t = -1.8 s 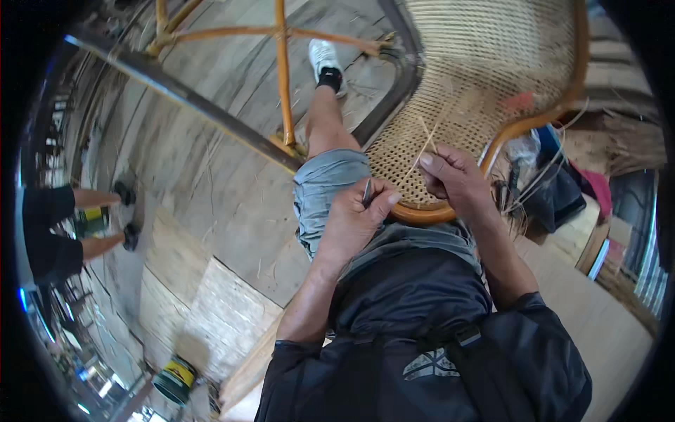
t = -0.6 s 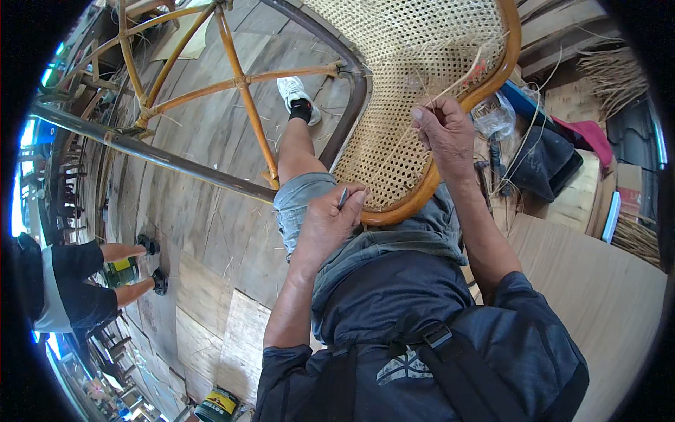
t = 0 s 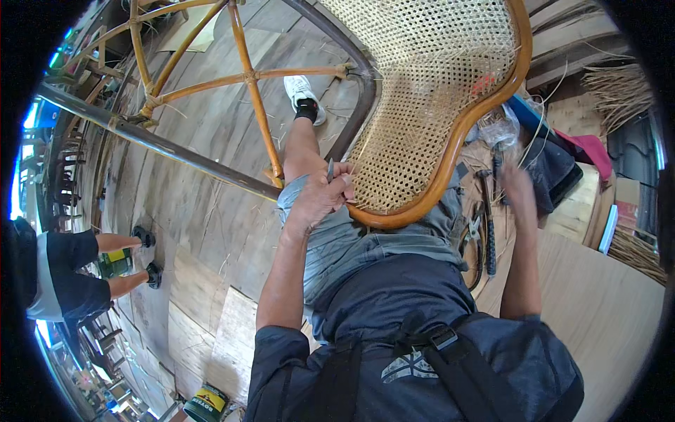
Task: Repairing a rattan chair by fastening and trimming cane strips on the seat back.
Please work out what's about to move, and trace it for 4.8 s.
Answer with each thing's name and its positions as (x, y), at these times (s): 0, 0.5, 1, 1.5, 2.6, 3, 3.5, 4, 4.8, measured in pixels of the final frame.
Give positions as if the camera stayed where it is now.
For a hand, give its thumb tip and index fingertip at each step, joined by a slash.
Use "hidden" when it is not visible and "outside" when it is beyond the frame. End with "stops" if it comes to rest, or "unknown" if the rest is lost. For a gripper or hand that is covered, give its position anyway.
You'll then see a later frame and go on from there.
thin cane strip: hidden hidden hidden (399, 72) (394, 69) (393, 69) (390, 74) (386, 79) (403, 78)
small metal blade: (330, 170) (353, 129) (370, 100) (383, 79) hidden hidden (380, 80) (374, 82) (383, 81)
left hand: (350, 176)/(356, 172) (414, 164)/(408, 163) (362, 94)/(356, 99) (376, 80)/(377, 82) (381, 77)/(380, 80) (382, 77)/(378, 79) (374, 83)/(367, 87) (357, 94)/(351, 99) (393, 91)/(391, 87)
right hand: (500, 168)/(502, 172) (437, 167)/(435, 161) (415, 79)/(422, 81) (410, 74)/(419, 77) (405, 73)/(411, 74) (401, 75)/(409, 74) (403, 67)/(407, 67) (373, 67)/(373, 67) (382, 65)/(379, 65)

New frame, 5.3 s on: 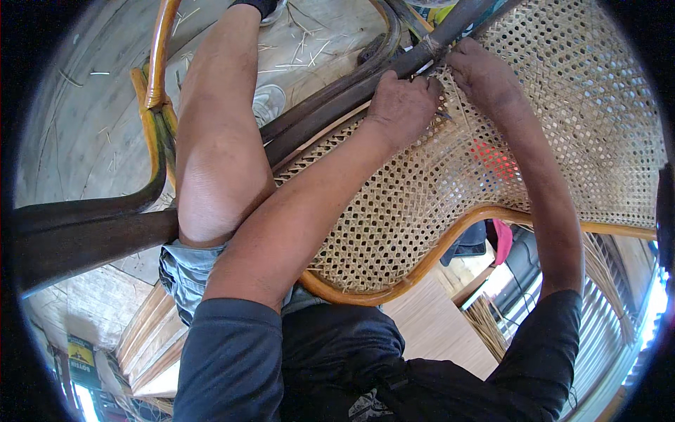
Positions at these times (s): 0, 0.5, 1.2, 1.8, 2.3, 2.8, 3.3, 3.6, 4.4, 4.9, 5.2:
thin cane strip: (443, 70) (439, 74) (449, 102) (434, 79) (440, 73) (463, 79) (473, 83) (476, 84) (488, 87) (486, 73) (482, 83)
small metal blade: (441, 114) (441, 116) (443, 118) (443, 118) (443, 100) (447, 61) (443, 71) (438, 68) (438, 99) (427, 66) (431, 62)
left hand: (422, 103)/(424, 94) (423, 102)/(425, 92) (421, 103)/(424, 94) (419, 103)/(421, 97) (420, 94)/(420, 86) (435, 62)/(436, 46) (434, 75)/(433, 62) (436, 70)/(436, 59) (426, 83)/(434, 67) (412, 51)/(412, 37) (431, 64)/(407, 48)
right hand: (459, 69)/(452, 63) (452, 63)/(446, 56) (444, 72)/(439, 65) (448, 71)/(437, 60) (451, 72)/(445, 60) (474, 103)/(475, 103) (493, 91)/(496, 91) (513, 99)/(515, 98) (536, 100)/(537, 105) (528, 97)/(528, 99) (528, 100)/(528, 101)

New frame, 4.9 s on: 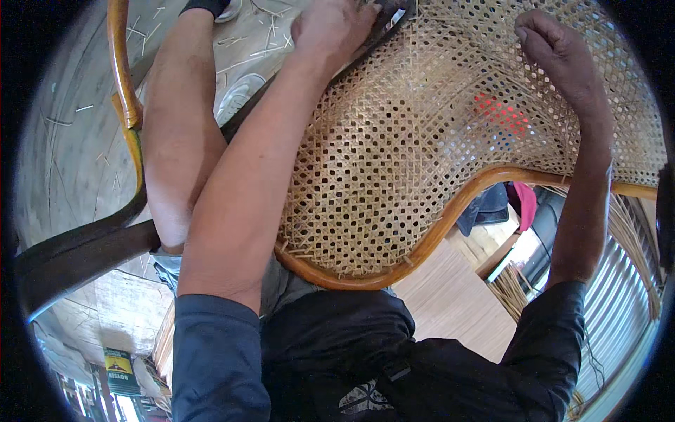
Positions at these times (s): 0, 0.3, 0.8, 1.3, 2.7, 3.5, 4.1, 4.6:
thin cane strip: (464, 13) (460, 22) (465, 12) (428, 111) (259, 25) (297, 23) (342, 25) (342, 25)
small metal blade: (395, 18) (401, 13) (409, 17) (417, 21) hidden (383, 119) (392, 74) (401, 69)
left hand: (373, 5)/outside (401, 15)/(372, 5) (406, 15)/outside (406, 27)/(402, 15) (372, 31)/(362, 15) (378, 115)/(378, 87) (394, 79)/(390, 59) (390, 81)/(393, 59)
right hand: (522, 33)/(523, 37) (523, 38)/(523, 39) (528, 43)/(527, 38) (465, 136)/(463, 124) (490, 168)/(492, 163) (371, 241)/(372, 244) (421, 240)/(418, 239) (384, 244)/(382, 242)

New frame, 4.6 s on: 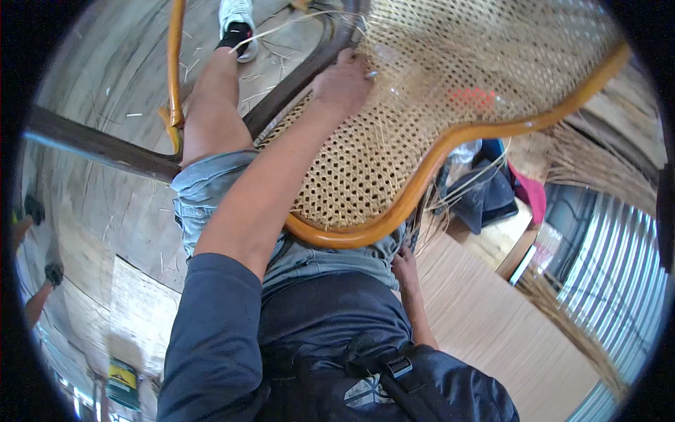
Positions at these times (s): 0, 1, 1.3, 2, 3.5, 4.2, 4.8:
small metal blade: (371, 74) (391, 65) (390, 65) (392, 64) hidden (410, 73) (382, 37)
metal cutting pliers: (406, 238) (428, 62) (398, 35) (402, 37) hidden hidden hidden
left hand: (365, 84)/(365, 68) (388, 68)/(371, 42) (385, 69)/(373, 42) (387, 67)/(376, 42) (434, 100)/(427, 81) (384, 62)/(370, 41) (374, 58)/(361, 29)
right hand: (394, 249)/(393, 249) (420, 80)/(443, 95) (386, 45)/(423, 51) (386, 49)/(416, 43) (431, 132)/(417, 128) (416, 82)/(408, 88) (393, 43)/(397, 48)

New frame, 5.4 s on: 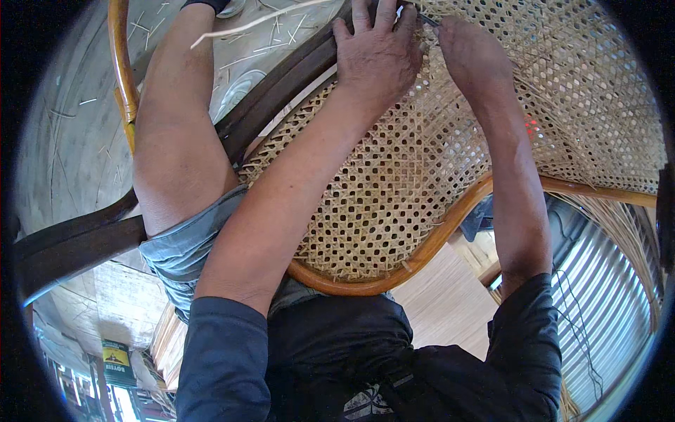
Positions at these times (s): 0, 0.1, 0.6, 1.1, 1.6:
thin cane strip: (274, 15) (274, 15) (274, 15) (283, 24) (245, 28)
small metal blade: (429, 21) (431, 22) (428, 24) (431, 25) (466, 88)
left hand: (418, 43)/(412, 1) (416, 40)/(411, 1) (408, 30)/(411, 2) (413, 18)/(418, 5) (407, 10)/(414, 4)
right hand: (449, 36)/(453, 37) (446, 36)/(450, 37) (446, 38)/(452, 38) (448, 41)/(455, 42) (470, 111)/(472, 105)

